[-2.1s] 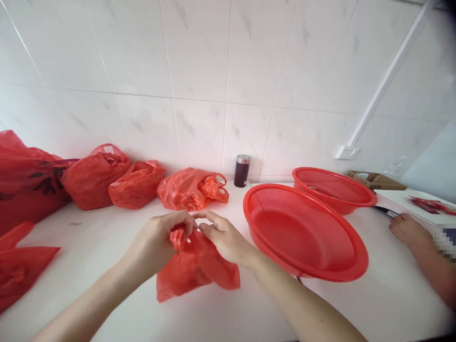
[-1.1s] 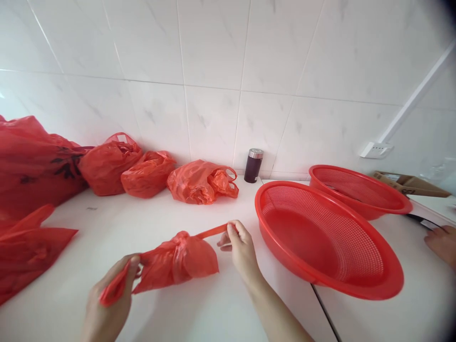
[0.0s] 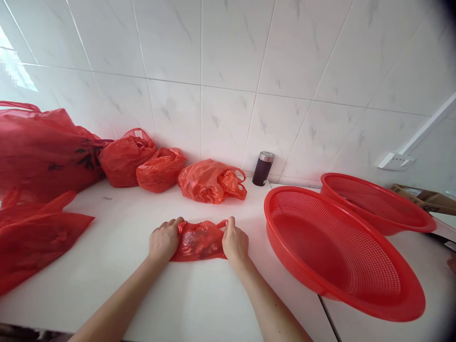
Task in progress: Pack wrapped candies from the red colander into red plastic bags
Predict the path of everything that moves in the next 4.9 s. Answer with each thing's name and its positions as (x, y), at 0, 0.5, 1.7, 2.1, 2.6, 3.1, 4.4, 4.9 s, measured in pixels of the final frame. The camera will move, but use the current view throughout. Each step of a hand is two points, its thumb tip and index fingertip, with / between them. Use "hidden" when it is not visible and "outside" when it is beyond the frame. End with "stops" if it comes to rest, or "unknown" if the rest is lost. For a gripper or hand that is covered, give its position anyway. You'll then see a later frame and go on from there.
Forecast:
small red plastic bag of candies: (199, 241) (202, 239) (185, 246) (199, 246) (146, 253) outside hidden hidden
red plastic colander: (375, 204) (375, 204) (375, 204) (375, 204) (375, 204) (375, 204) (384, 197) (372, 180)
left hand: (176, 229)/(183, 226) (172, 219)/(173, 229) (183, 221)/(192, 229) (189, 224)/(196, 229) (152, 220)/(156, 229) (32, 218)/(37, 214) unknown
right hand: (228, 228)/(224, 226) (244, 218)/(240, 223) (214, 230)/(210, 223) (224, 224)/(217, 222) (220, 227)/(221, 227) (216, 230)/(215, 232) (387, 207)/(383, 207) outside/(427, 226)

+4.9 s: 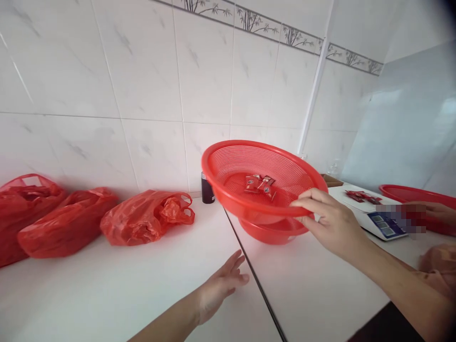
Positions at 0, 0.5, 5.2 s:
red plastic colander: (264, 183) (239, 286) (244, 245)
pair of red wrapped candies: (259, 184) (246, 272) (246, 243)
left hand: (246, 275)/(241, 250) (167, 268)/(174, 266) outside/(106, 339)
right hand: (304, 212)/(290, 209) (321, 328)/(307, 341) unknown

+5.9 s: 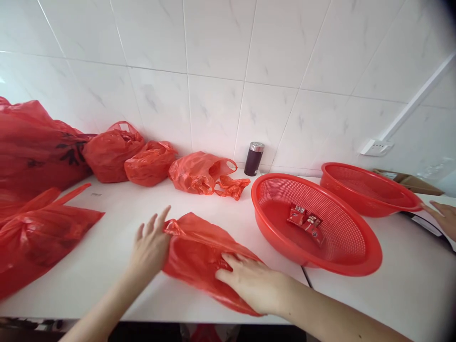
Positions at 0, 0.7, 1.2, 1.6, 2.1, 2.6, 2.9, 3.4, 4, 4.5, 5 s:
small red plastic bag: (208, 258) (216, 262) (240, 276) (237, 263) (246, 275) (242, 270) (238, 272) (218, 277) (205, 279) (199, 246) (169, 281)
pair of red wrapped candies: (305, 219) (305, 219) (297, 214) (294, 207) (233, 256) (231, 256) (231, 256) (231, 256) hidden hidden hidden
red wrapped candy: hidden hidden hidden (294, 241) (294, 241) (291, 235) (289, 210) (255, 286) hidden hidden hidden
left hand: (169, 242)/(175, 245) (184, 254)/(188, 224) (203, 266)/(205, 232) (206, 257)/(205, 227) (213, 259)/(209, 225) (210, 262)/(203, 225) (191, 250)/(182, 225) (184, 263)/(178, 243) (140, 207)/(153, 186) (126, 170)/(144, 172) (206, 210)/(210, 229)
right hand: (245, 289)/(222, 280) (234, 283)/(215, 253) (298, 230)/(291, 205) (296, 214)/(291, 206) (246, 250)/(233, 229) (295, 246)/(289, 242) (291, 219)/(288, 217) (264, 281)/(258, 278) (269, 203)/(272, 198) (262, 168)/(271, 167) (164, 185)/(152, 166)

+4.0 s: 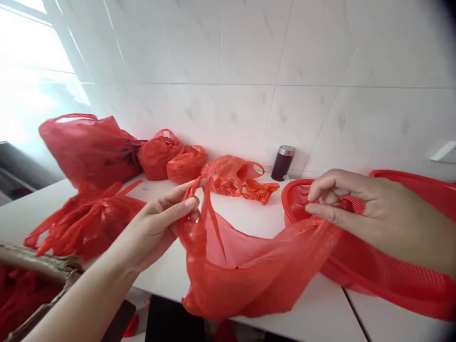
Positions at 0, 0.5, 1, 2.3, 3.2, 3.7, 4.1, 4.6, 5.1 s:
small red plastic bag: (246, 271) (240, 241) (219, 265) (218, 250) (205, 246) (212, 231) (211, 232) (213, 234) (162, 227)
left hand: (193, 200)/(199, 184) (188, 170)/(198, 172) (246, 209)/(247, 227) (222, 217)/(234, 208) (198, 219)/(198, 227) (192, 219)/(196, 221) (187, 226)/(191, 224) (200, 209)/(201, 201) (173, 204)/(174, 208)
right hand: (310, 208)/(311, 204) (302, 173)/(311, 173) (218, 183)/(209, 167) (240, 208)/(231, 208) (217, 220)/(215, 213) (231, 210)/(230, 213) (244, 206)/(238, 206) (245, 196)/(240, 205) (229, 210)/(230, 211)

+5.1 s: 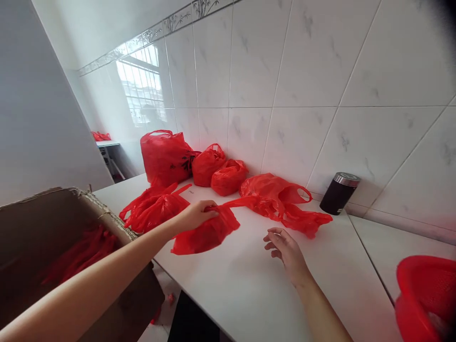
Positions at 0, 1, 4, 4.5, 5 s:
small red plastic bag: (207, 231) (166, 225) hidden hidden (99, 236)
left hand: (218, 212)/(217, 216) (172, 209)/(168, 203) unknown
right hand: (270, 232)/(269, 234) (261, 242)/(263, 246) (137, 284)/(134, 250) (124, 293)/(130, 260) (123, 292)/(129, 258)

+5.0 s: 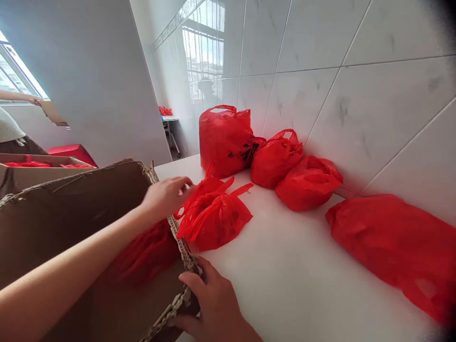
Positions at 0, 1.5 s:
small red plastic bag of candies: (219, 220) (146, 230)
left hand: (193, 187)/(190, 188) (152, 193)/(150, 188)

